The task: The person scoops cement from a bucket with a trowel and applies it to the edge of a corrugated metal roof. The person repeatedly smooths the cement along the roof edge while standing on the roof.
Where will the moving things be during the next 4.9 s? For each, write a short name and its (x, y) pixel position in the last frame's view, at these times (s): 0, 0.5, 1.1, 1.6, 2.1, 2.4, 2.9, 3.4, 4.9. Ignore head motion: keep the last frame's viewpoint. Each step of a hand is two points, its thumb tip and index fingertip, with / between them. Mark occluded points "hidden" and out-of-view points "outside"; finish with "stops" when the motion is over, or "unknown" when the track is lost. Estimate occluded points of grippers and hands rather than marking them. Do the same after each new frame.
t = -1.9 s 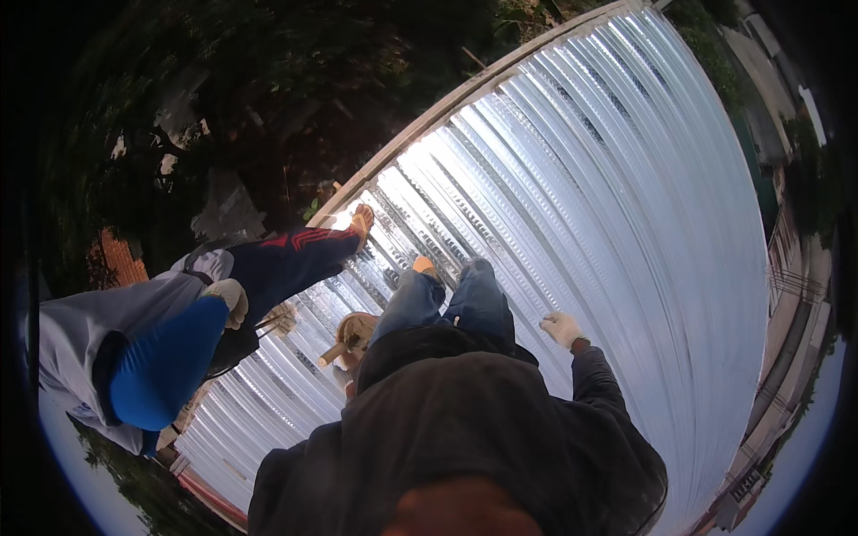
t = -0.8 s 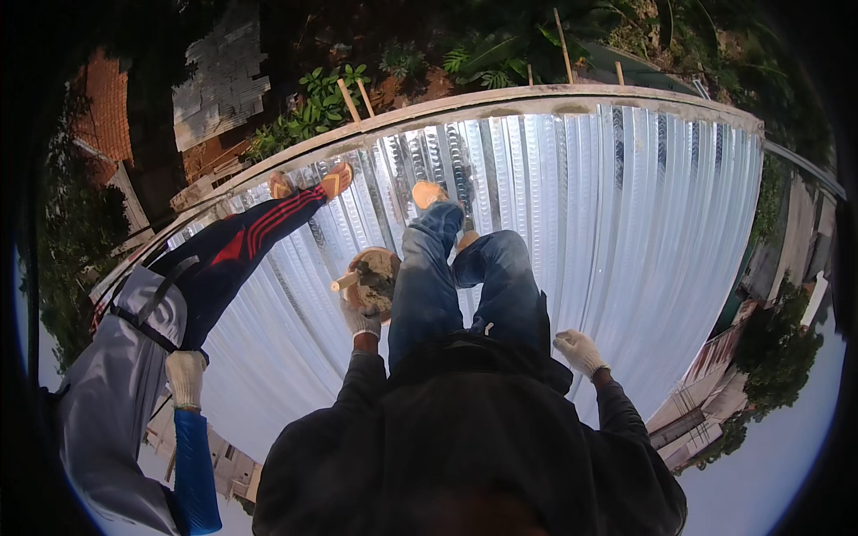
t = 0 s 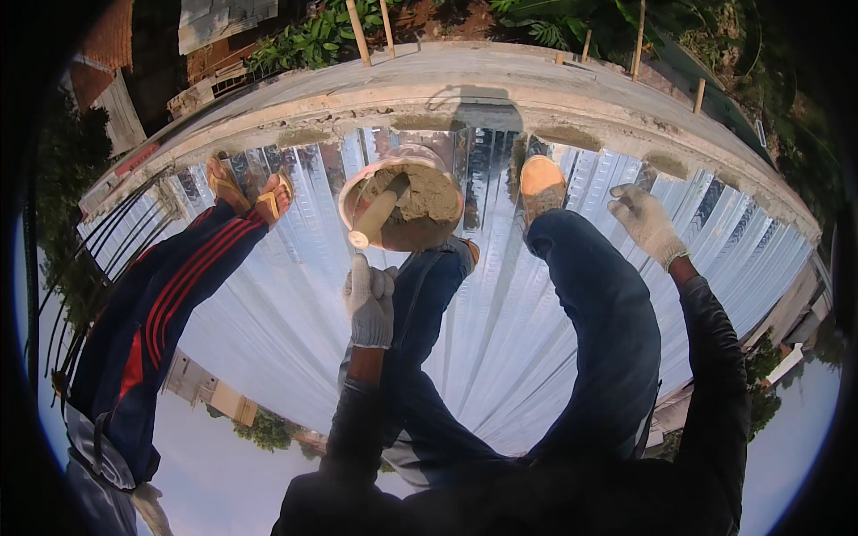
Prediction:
pink cement bucket: (402, 201) (402, 202) (389, 210) (390, 208) (409, 202) (424, 196) (406, 198) (402, 204) (398, 213)
wooden-handled metal trowel: (379, 212) (381, 223) (347, 223) (353, 207) (415, 180) (448, 177) (487, 39) (483, 99) (499, 108)
left hand: (352, 261)/(365, 285) (352, 245)/(357, 257) (325, 214)/(325, 220) (318, 210)/(323, 213) (337, 217)/(349, 215) (364, 188)/(367, 186) (333, 211)/(347, 208) (326, 219)/(340, 219) (323, 228)/(338, 228)
right hand: (614, 206)/(617, 195) (490, 122)/(487, 106) (509, 95)/(498, 78) (476, 139)/(430, 124) (437, 178)/(400, 180) (447, 191)/(417, 169) (569, 80)/(546, 71) (504, 149)/(500, 117) (540, 146)/(528, 123)

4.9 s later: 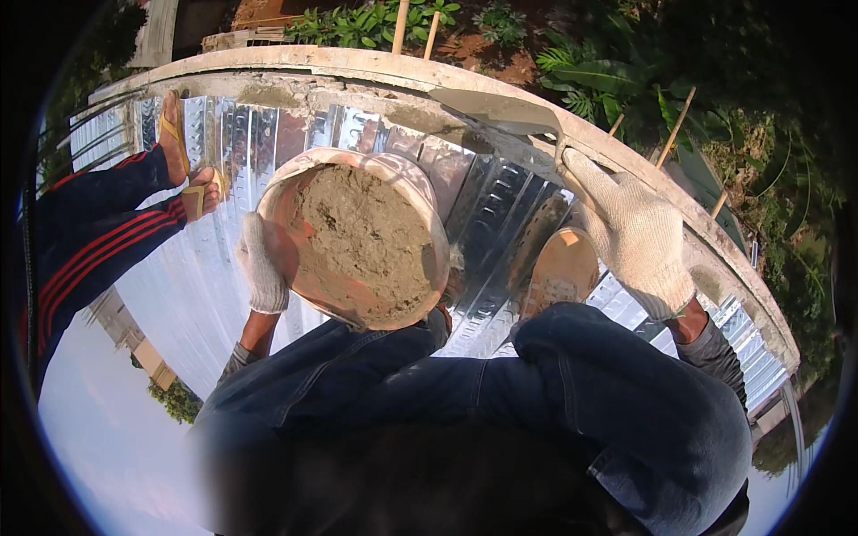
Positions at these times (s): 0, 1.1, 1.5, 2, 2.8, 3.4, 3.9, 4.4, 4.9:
pink cement bucket: (355, 239) (353, 235) (345, 238) (342, 239) (322, 237) stops
wooden-handled metal trowel: (552, 138) (635, 214) (654, 249) (667, 256) (696, 281) (633, 327) (683, 330) (660, 323) (685, 295)
left hand: (251, 223)/(271, 230) (253, 222)/(268, 227) (246, 221)/(260, 228) (245, 226)/(254, 225) (240, 228)/(242, 224) (241, 224)/(239, 218) (245, 225)/(240, 217) stops
right hand: (591, 214)/(587, 174) (636, 280)/(652, 231) (649, 310)/(664, 288) (674, 320)/(698, 289) (674, 330)/(689, 326) (614, 345)/(610, 354) (644, 339)/(633, 350) (620, 347)/(609, 358) (645, 324)/(634, 337)

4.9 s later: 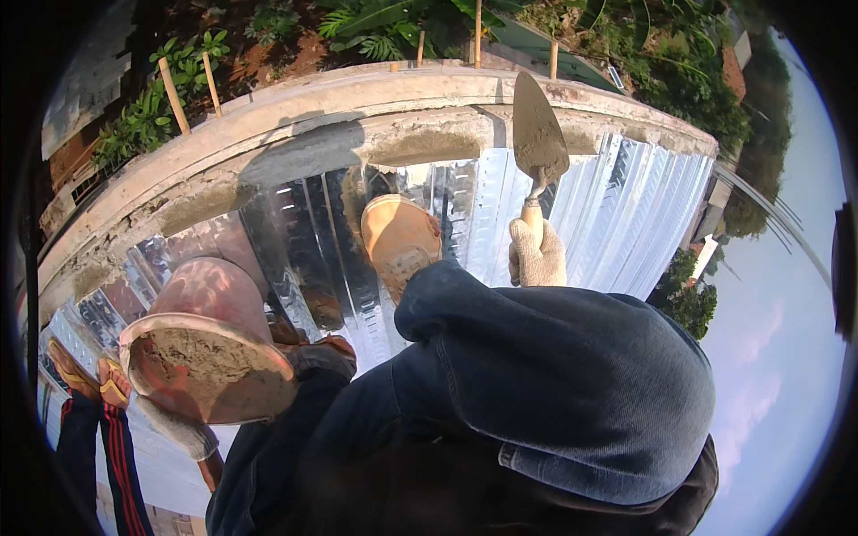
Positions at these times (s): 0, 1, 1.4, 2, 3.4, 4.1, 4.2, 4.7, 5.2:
pink cement bucket: (208, 346) (211, 348) (218, 351) (237, 343) (232, 349) (238, 345) (238, 343) (231, 330) (234, 330)
wooden-handled metal trowel: (540, 167) (480, 147) (470, 173) (435, 113) (240, 205) (232, 186) (219, 187) (121, 267) (104, 235)
left hand: (157, 383)/(143, 378) (158, 388)/(142, 379) (161, 394)/(144, 384) (168, 398)/(169, 390) (158, 401)/(175, 394) (162, 394)/(177, 390) (163, 392)/(178, 387) (162, 385)/(174, 374) (162, 384)/(175, 372)
right hand: (515, 221)/(516, 237) (517, 199)/(525, 178) (542, 188)/(541, 164) (475, 166)/(486, 138) (289, 260)/(293, 227) (292, 243)/(289, 196) (281, 244)/(274, 193) (177, 254)/(142, 252) (148, 240)/(134, 220)

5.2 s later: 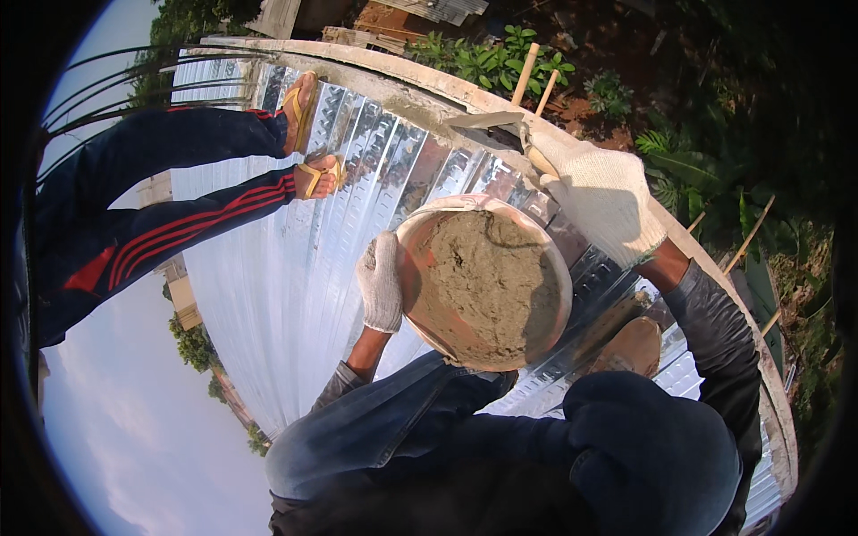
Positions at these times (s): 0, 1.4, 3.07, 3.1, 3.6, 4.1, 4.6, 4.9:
pink cement bucket: (483, 281) (472, 292) (434, 254) (413, 250) (331, 230) (305, 239) (324, 225) (332, 243)
wooden-handled metal trowel: (513, 127) (505, 119) (549, 230) (525, 227) (286, 181) (348, 246) (302, 188) (318, 88)
left hand: (386, 236)/(399, 243) (374, 251)/(393, 258) (352, 199)/(378, 203) (342, 198)/(369, 201) (275, 242)/(288, 233) (270, 242)/(278, 229) (260, 217)/(282, 223) (260, 239)/(281, 241)
right hand: (543, 178)/(543, 154) (522, 202)/(530, 181) (509, 295)/(531, 268) (496, 302)/(521, 270) (312, 255)/(332, 222) (344, 260)/(371, 254) (346, 206)/(321, 188) (333, 124)/(346, 115)

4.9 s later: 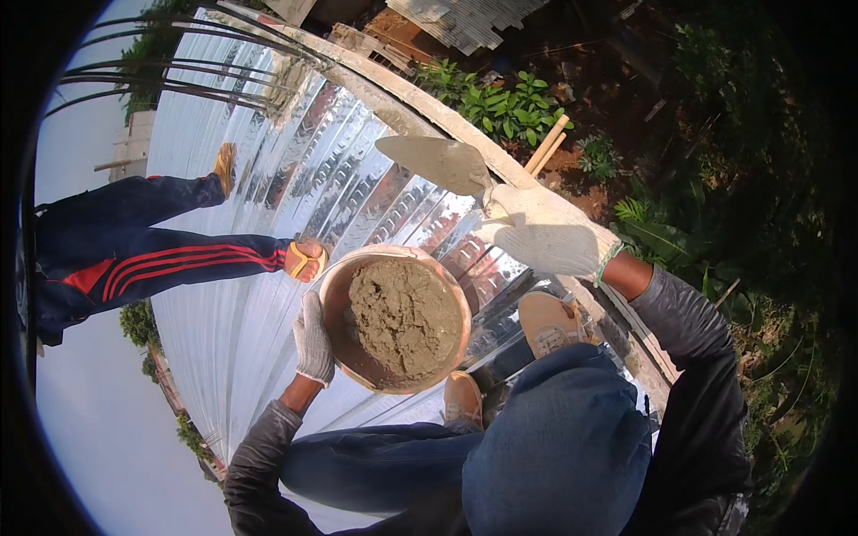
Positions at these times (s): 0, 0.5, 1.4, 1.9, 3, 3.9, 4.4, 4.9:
wooden-handled metal trowel: (469, 181) (430, 132) (449, 290) (450, 305) (477, 333) (458, 288) (440, 352) (463, 329)
left hand: (310, 296)/(333, 302) (309, 299)/(333, 304) (327, 276)/(350, 276) (321, 274)/(340, 272) (325, 274)/(348, 269) (322, 277)/(340, 271) (319, 281)/(338, 278) (333, 284)/(343, 276)
right hand: (491, 241)/(487, 222) (431, 141)/(447, 146) (464, 326)/(493, 311) (499, 339)/(489, 313) (507, 366)/(522, 347) (512, 325)/(494, 299) (486, 347)/(474, 337) (496, 366)/(508, 353)

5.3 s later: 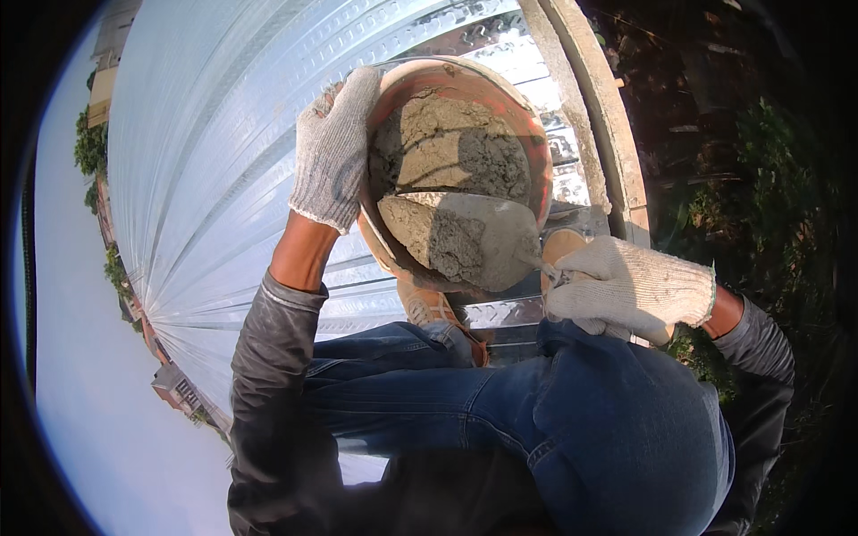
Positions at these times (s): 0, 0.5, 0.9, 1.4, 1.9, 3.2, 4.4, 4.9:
pink cement bucket: (453, 174) (428, 183) (417, 187) (412, 188) (409, 188) (441, 179) (429, 181) (419, 183)
wooden-handled metal trowel: (516, 255) (587, 26) (520, 12) (519, 13) (552, 8) (620, 23) (521, 231) outside
left hand: (365, 79)/(380, 86) (327, 99)/(349, 115) (310, 109)/(334, 122) (309, 108)/(334, 120) (304, 110)/(329, 120) (345, 87)/(363, 101) (335, 83)/(357, 93) (313, 100)/(336, 111)
right hand: (585, 279)/(555, 286) (574, 47)/(584, 69) (494, 52)/(503, 50) (485, 72)/(489, 65) (522, 45)/(530, 48) (609, 65)/(617, 53) (602, 293)/(567, 246) (509, 31)/(522, 52)

